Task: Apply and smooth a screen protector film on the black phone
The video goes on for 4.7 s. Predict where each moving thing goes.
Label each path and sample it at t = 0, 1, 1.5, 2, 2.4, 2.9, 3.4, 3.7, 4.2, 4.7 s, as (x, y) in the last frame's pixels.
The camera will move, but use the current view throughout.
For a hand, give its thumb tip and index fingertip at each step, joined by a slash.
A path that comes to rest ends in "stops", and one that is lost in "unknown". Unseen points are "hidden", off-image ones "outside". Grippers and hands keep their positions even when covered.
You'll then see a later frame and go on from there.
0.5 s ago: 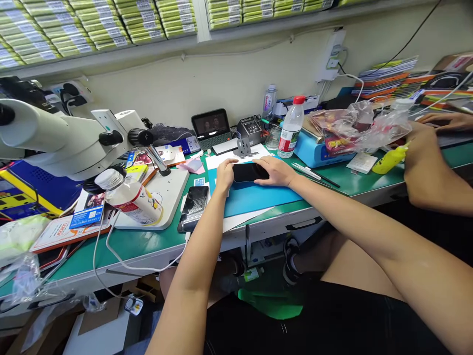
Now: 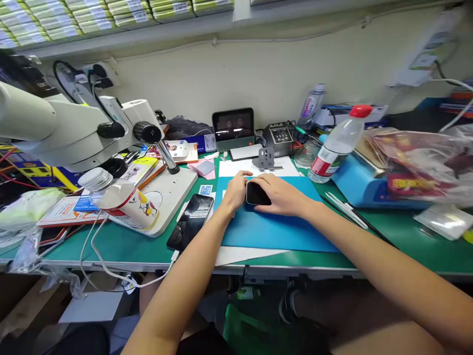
left hand: (245, 180)/(253, 176) (258, 220)/(256, 196) (257, 223)/(247, 202) stops
right hand: (255, 208)/(247, 184) (259, 223)/(250, 192) (244, 223)/(245, 199) (241, 225)/(241, 199) (241, 223)/(243, 199) stops

